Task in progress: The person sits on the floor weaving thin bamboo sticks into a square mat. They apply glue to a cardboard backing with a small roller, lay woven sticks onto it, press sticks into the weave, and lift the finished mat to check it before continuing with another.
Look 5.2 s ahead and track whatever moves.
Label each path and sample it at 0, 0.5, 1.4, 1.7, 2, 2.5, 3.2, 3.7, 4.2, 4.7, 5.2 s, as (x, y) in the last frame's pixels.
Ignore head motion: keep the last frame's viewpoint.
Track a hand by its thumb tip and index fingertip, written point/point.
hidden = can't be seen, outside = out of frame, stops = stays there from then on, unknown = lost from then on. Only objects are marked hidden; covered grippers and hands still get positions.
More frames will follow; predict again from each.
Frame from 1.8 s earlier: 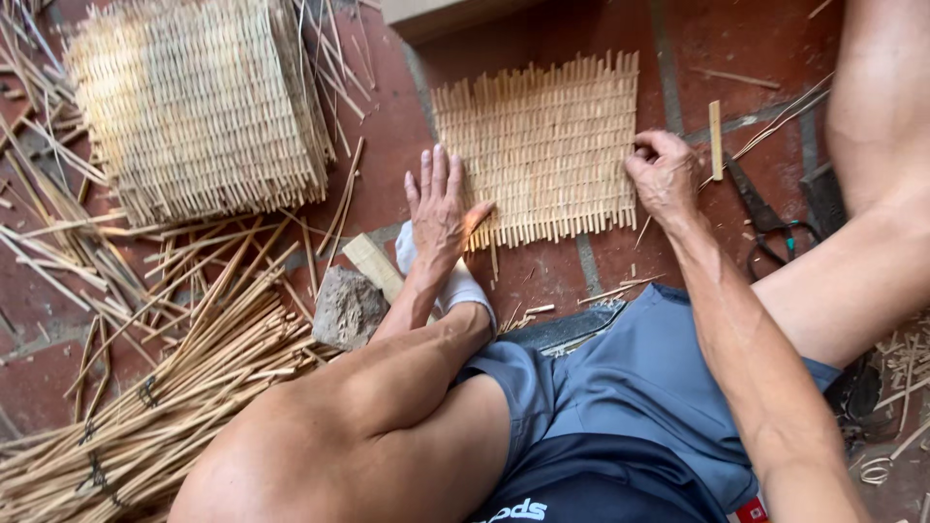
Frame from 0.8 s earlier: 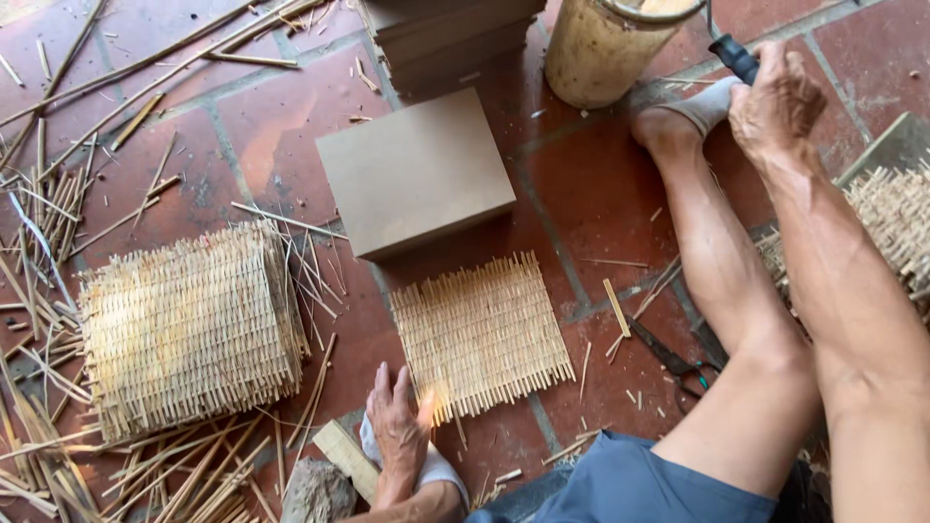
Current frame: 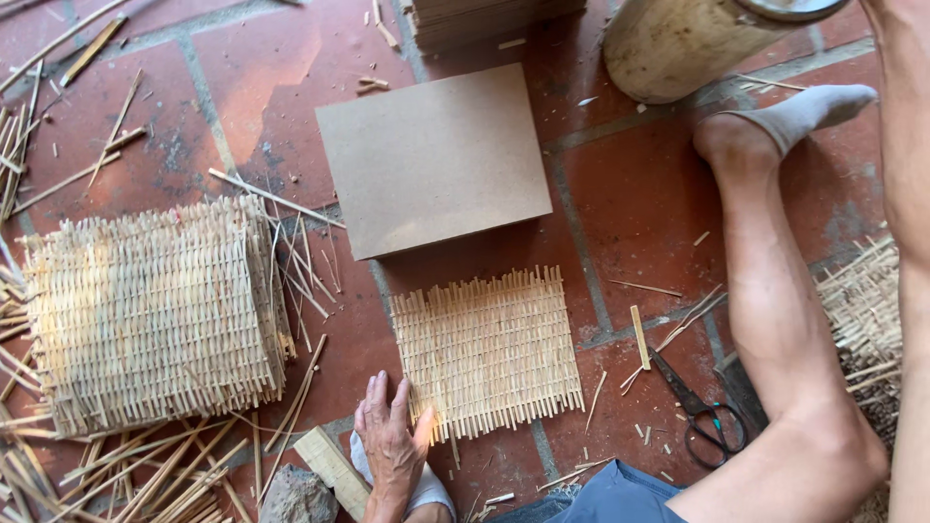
small glue roller with black handle: (843, 21) (840, 10) (823, 17) (824, 14) (819, 10) outside (464, 125) (496, 102) (649, 126) (501, 158) (480, 169)
left hand: (430, 411)/(403, 382) (428, 407)/(404, 378) (428, 408)/(405, 379) (429, 407)/(405, 377) (431, 405)/(406, 376) (431, 403)/(409, 371) (437, 402)/(414, 369) (440, 403)/(417, 371) (442, 402)/(420, 370) stops
right hand: (704, 85)/(702, 74) (890, 38)/(892, 23) (848, 55)/(846, 46) (830, 82)/(851, 42) (833, 79)/(855, 34) (839, 76)/(867, 28) (508, 140)/(493, 112) (520, 105)/(512, 84) (667, 143)/(668, 113) (538, 167)/(520, 147) (517, 178)/(502, 157)

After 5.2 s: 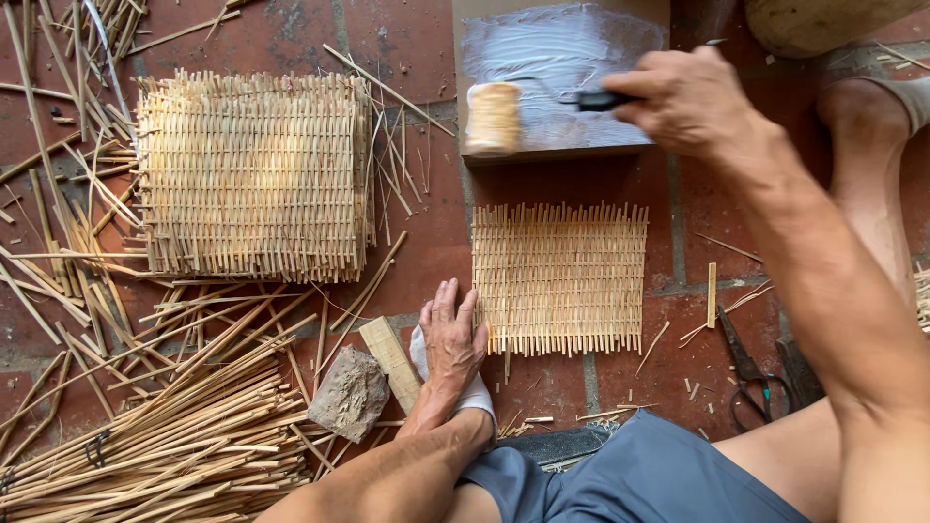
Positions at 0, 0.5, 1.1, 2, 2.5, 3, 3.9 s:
small glue roller with black handle: (584, 100) (705, 175) (665, 161) (539, 183) (515, 141) (598, 107) (565, 85)
right hand: (622, 116)/(611, 91) (710, 197)/(718, 177) (660, 186)/(670, 185) (538, 205)/(542, 198) (519, 170)/(524, 168) (624, 123)/(609, 93) (590, 101)/(583, 68)

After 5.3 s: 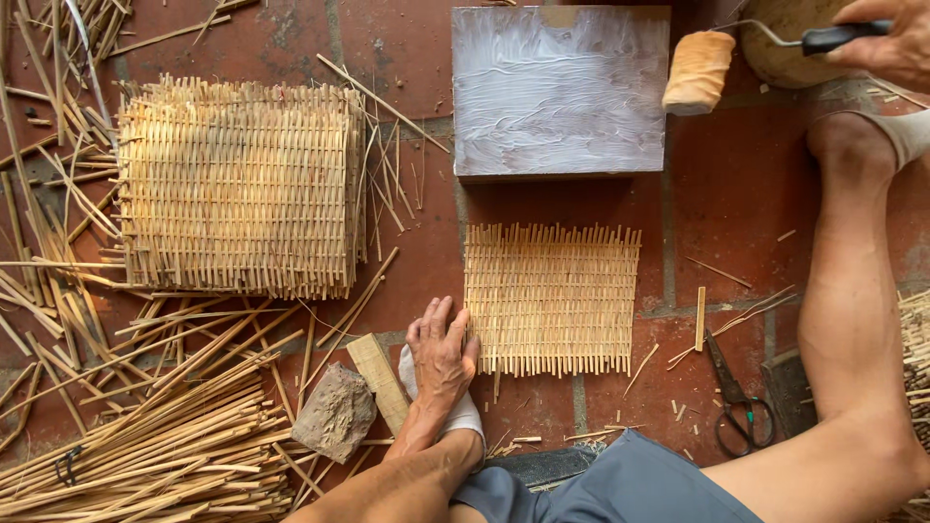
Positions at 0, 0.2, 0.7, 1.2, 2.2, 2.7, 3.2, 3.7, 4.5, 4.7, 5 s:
small glue roller with black handle: (808, 41) (749, 28) (511, 27) (661, 12) (843, 56) outside hidden hidden hidden hidden hidden
cardboard backing sheet: (559, 90) (559, 90) (559, 90) (559, 90) (559, 90) (559, 90) (559, 90) (559, 90) (552, 96) (556, 99) (573, 77)
left hand: (475, 342)/(464, 312) (478, 339)/(465, 310) (472, 339)/(463, 311) (477, 339)/(465, 311) (467, 336)/(459, 310) (461, 326)/(456, 300) (452, 310)/(452, 287) (422, 205)/(428, 200) (453, 34)/(446, 105) (453, 23)/(430, 94) outside/(435, 48)
right hand: (776, 65)/(776, 49) (754, 48)/(754, 31) (692, 39)/(685, 23) (780, 31)/(773, 14) (896, 80)/(888, 58) outside (632, 280)/(635, 262) (690, 159)/(675, 158) (655, 91)/(633, 85) (661, 82)/(646, 65) unknown

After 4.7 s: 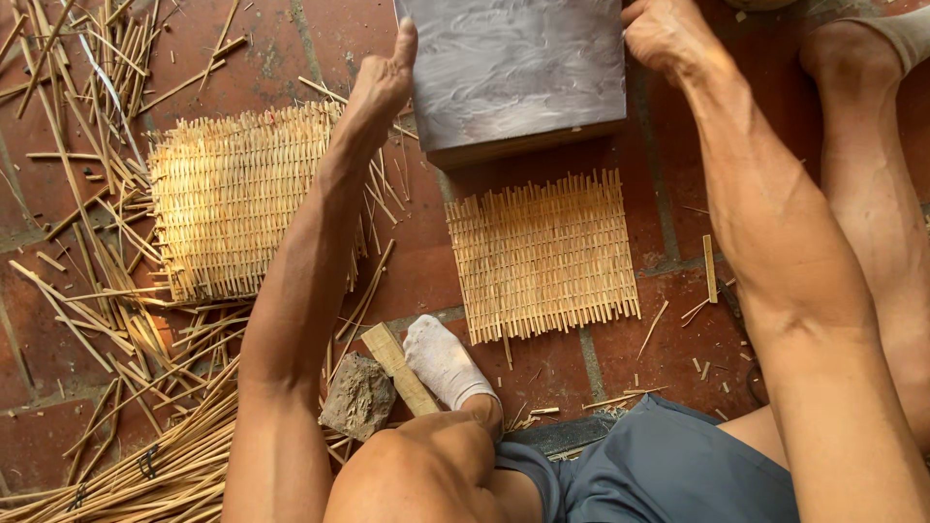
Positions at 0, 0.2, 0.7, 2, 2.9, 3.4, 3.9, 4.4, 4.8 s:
woven bamboo mat: (542, 257) (542, 257) (542, 257) (542, 257) (542, 257) (542, 257) (542, 257) (542, 257) (562, 336)
cardboard backing sheet: (516, 65) (520, 38) (566, 142) (532, 254) (548, 241) (556, 240) (556, 241) (547, 250) (550, 251)
left hand: (405, 15)/(401, 88) outside/(394, 43) (375, 138)/(392, 149) (440, 284)/(430, 260) (460, 266)/(459, 245) (465, 265)/(470, 246) (462, 264)/(464, 245) (486, 294)/(478, 271) (486, 296)/(477, 273)

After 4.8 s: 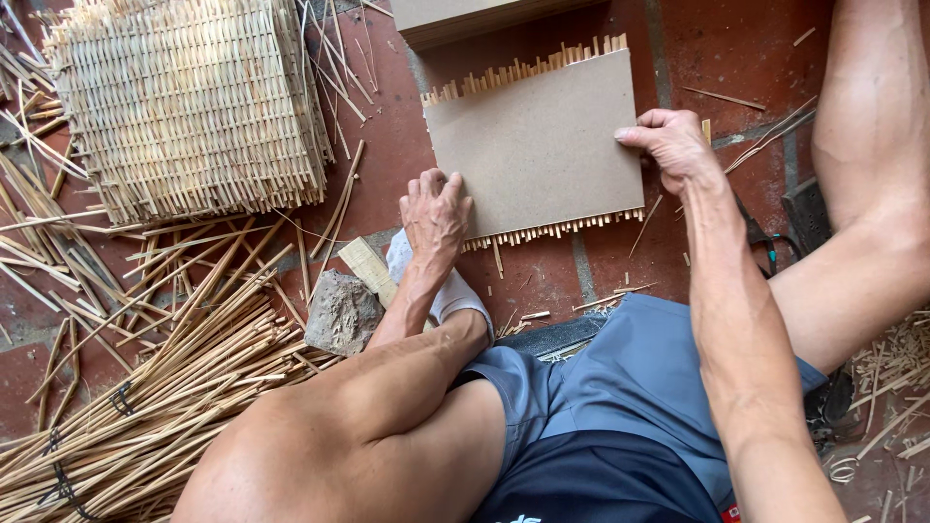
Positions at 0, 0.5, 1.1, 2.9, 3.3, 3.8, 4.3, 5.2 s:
woven bamboo mat: (552, 230) (500, 163) (614, 261) outside outside outside outside outside
cardboard backing sheet: (535, 145) (525, 199) hidden hidden hidden hidden hidden hidden
left hand: (467, 201)/(456, 176) (427, 187)/(449, 179) (426, 197)/(436, 183) outside outside outside outside unknown
right hand: (618, 135)/(621, 129) (616, 236)/(616, 216) (705, 339)/(700, 327) outside outside outside outside outside

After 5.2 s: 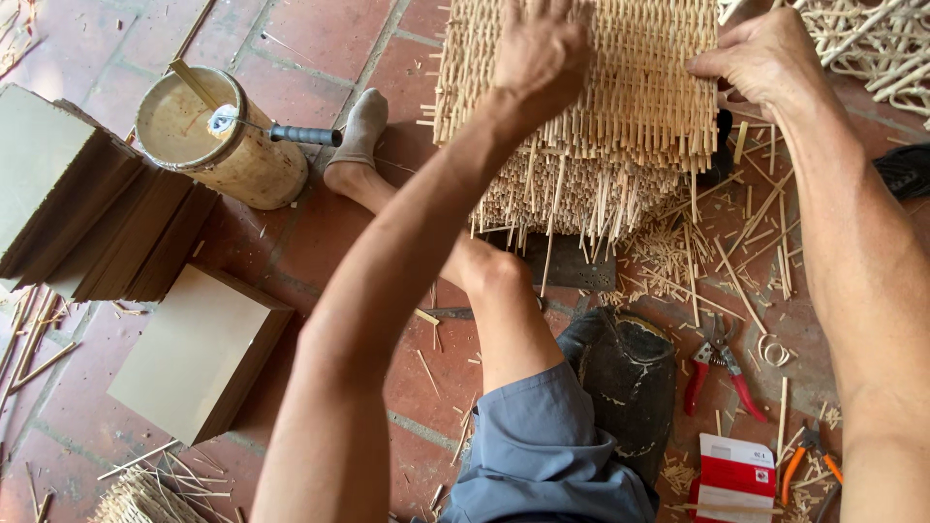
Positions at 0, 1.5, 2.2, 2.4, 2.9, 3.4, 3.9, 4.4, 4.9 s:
woven bamboo mat: (596, 73) (591, 112) (598, 85) (601, 66) (546, 101) hidden hidden hidden hidden
right hand: (695, 70)/(715, 53) (644, 46)/(653, 67) unknown

